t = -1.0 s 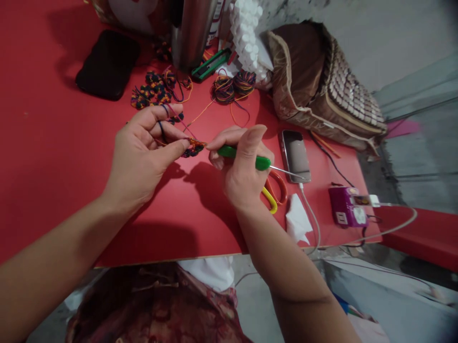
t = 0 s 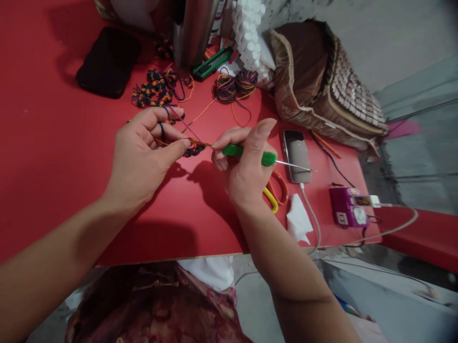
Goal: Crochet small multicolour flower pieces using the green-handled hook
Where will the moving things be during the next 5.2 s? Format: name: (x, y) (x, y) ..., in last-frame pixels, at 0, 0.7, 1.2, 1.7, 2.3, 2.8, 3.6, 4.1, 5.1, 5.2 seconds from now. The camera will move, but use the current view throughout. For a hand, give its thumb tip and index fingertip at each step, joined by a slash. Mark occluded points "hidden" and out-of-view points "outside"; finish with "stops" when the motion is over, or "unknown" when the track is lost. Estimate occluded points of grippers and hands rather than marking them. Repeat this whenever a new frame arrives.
green-handled crochet hook: (251, 155) (247, 158) (241, 164) (242, 162) (236, 165) (214, 176) (215, 174) (220, 171) (227, 170) (232, 170)
multicolour crochet flower piece: (195, 148) (194, 148) (194, 150) (194, 149) (192, 149) (188, 144) (187, 143) (185, 146) stops
left hand: (189, 142)/(185, 118) (191, 144)/(186, 120) (195, 141)/(184, 118) (195, 144)/(187, 120) (196, 137)/(186, 117) (187, 137)/(181, 119) (190, 140)/(186, 100) (193, 141)/(189, 91) (192, 146)/(195, 111) (191, 149)/(192, 110)
right hand: (275, 126)/(208, 147) (273, 132)/(203, 149) (239, 135)/(195, 156) (246, 136)/(197, 153) (221, 146)/(195, 152) (185, 161)/(181, 152) (186, 154)/(183, 148) (187, 155)/(182, 152) (189, 154)/(184, 160) (192, 152)/(187, 158)

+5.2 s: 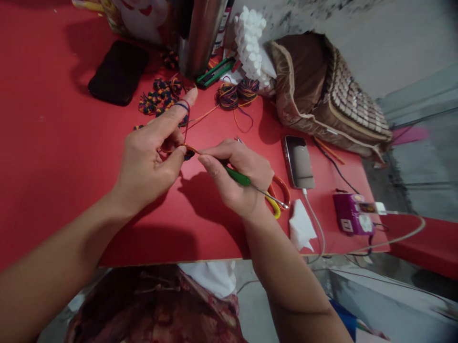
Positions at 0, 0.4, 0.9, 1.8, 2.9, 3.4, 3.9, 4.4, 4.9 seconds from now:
green-handled crochet hook: (234, 174) (255, 157) (255, 156) (239, 154) (232, 161) (234, 171) (255, 163) (264, 161) (247, 154)
multicolour crochet flower piece: (188, 152) (195, 164) (197, 171) (195, 144) (197, 151) (198, 155) (193, 161) (192, 171) (197, 159)
left hand: (195, 154)/(196, 117) (203, 157)/(217, 123) (204, 167)/(223, 113) (213, 151)/(204, 112) (208, 149)/(199, 115) (208, 150)/(201, 118) (207, 163)/(211, 118) (200, 176)/(220, 141) (208, 164)/(211, 130)
right hand: (196, 157)/(191, 163) (214, 146)/(215, 158) (226, 142)/(223, 158) (224, 128)/(215, 142) (210, 140)/(204, 142) (209, 154)/(203, 145) (226, 138)/(218, 150) (238, 142)/(228, 159) (253, 120)/(223, 147)

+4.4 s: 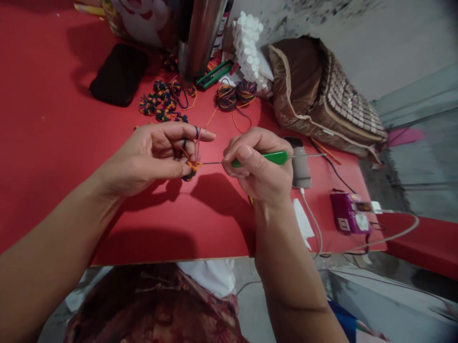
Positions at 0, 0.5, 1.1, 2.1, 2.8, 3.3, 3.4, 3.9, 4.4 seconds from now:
green-handled crochet hook: (260, 160) (244, 153) (236, 153) (233, 160) (227, 160) (234, 160) (235, 160) (232, 161) (228, 167)
multicolour crochet flower piece: (191, 170) (196, 158) (196, 155) (200, 164) (197, 161) (199, 152) stops
left hand: (199, 174)/(218, 141) (207, 163)/(210, 130) (207, 149)/(205, 126) (212, 167)/(216, 122) (210, 173)/(217, 135) (200, 162)/(204, 124) (201, 157)/(203, 123) (209, 148)/(198, 117) (212, 150)/(202, 116)
right hand: (235, 141)/(226, 158) (249, 120)/(221, 147) (238, 116)/(211, 141) (228, 133)/(208, 143) (207, 139)/(199, 137) (211, 138)/(196, 135) (213, 137)/(199, 133) (212, 141)/(201, 135) (205, 148)/(209, 137)

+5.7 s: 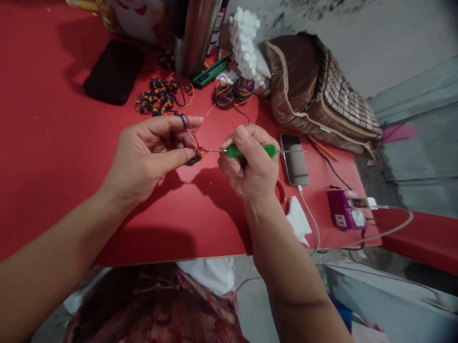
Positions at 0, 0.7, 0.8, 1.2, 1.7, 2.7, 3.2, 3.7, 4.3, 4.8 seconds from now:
green-handled crochet hook: (251, 151) (244, 156) (241, 161) (222, 175) (220, 172) (232, 169) (232, 169) (241, 159) (244, 151) (237, 152)
multicolour crochet flower piece: (194, 156) (192, 149) (191, 149) (186, 148) (186, 148) (188, 146) (186, 149) (186, 153) (190, 154) (197, 148)
left hand: (199, 155)/(205, 120) (199, 145)/(198, 120) (197, 143)/(195, 120) (188, 144)/(184, 123) (191, 144)/(184, 128) (195, 139)/(194, 117) (185, 146)/(195, 121) (194, 149)/(201, 122) (200, 151)/(197, 121) (209, 146)/(200, 134)
right hand: (243, 107)/(223, 147) (236, 121)/(215, 149) (222, 129)/(209, 151) (194, 151)/(191, 165) (189, 155)/(182, 154) (202, 145)/(197, 156) (202, 147)/(199, 160) (208, 134)/(213, 155) (219, 128)/(224, 147) (235, 110)/(215, 141)

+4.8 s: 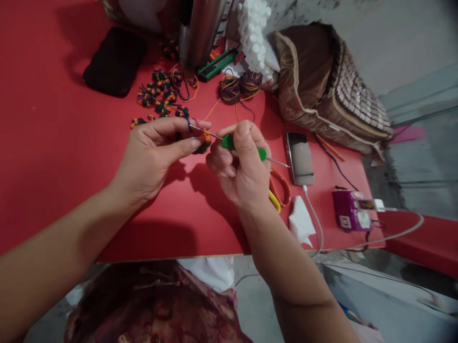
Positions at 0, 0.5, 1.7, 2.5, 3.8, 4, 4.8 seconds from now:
green-handled crochet hook: (244, 149) (246, 146) (238, 145) (238, 159) (228, 169) (235, 172) (261, 161)
multicolour crochet flower piece: (202, 143) (199, 137) (196, 140) (197, 147) (202, 149) (202, 150) (197, 151)
left hand: (214, 142)/(205, 129) (203, 113)/(199, 125) (206, 145)/(193, 96) (205, 144)/(200, 104) (219, 146)/(206, 106) (215, 158)/(208, 105) (213, 148)/(213, 99)
right hand: (245, 102)/(220, 137) (256, 90)/(221, 136) (243, 97)/(213, 136) (219, 133)/(208, 148) (200, 143)/(202, 141) (210, 153)/(203, 144) (250, 120)/(228, 144)

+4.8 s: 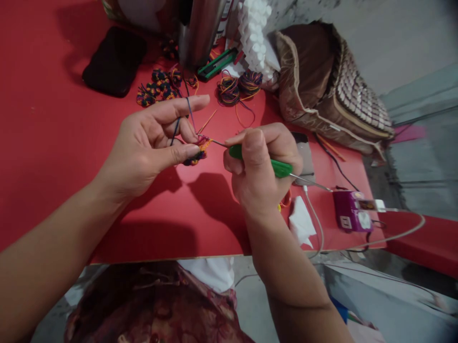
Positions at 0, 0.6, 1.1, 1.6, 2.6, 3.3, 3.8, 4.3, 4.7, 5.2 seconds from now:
green-handled crochet hook: (261, 162) (276, 155) (249, 150) (241, 154) (253, 151) (243, 148) (256, 148) (261, 151) (249, 162) (223, 178)
multicolour crochet flower piece: (197, 152) (196, 163) (199, 142) (197, 149) (202, 162) (202, 157) (201, 167) (199, 163) (197, 156) (197, 151)
left hand: (213, 149)/(213, 100) (213, 156)/(224, 119) (207, 141)/(204, 94) (211, 145)/(206, 109) (211, 161)/(220, 128) (215, 162)/(215, 122) (213, 173)/(221, 135) (212, 171)/(219, 133) (205, 155)/(211, 131) (212, 153)/(206, 128)
right hand: (251, 120)/(228, 145) (266, 121)/(243, 152) (260, 102)/(226, 138) (237, 115)/(215, 141) (284, 82)/(226, 148) (258, 86)/(223, 146) (277, 93)/(228, 152) (274, 115)/(228, 151) (231, 123)/(213, 161) (185, 164)/(185, 156)

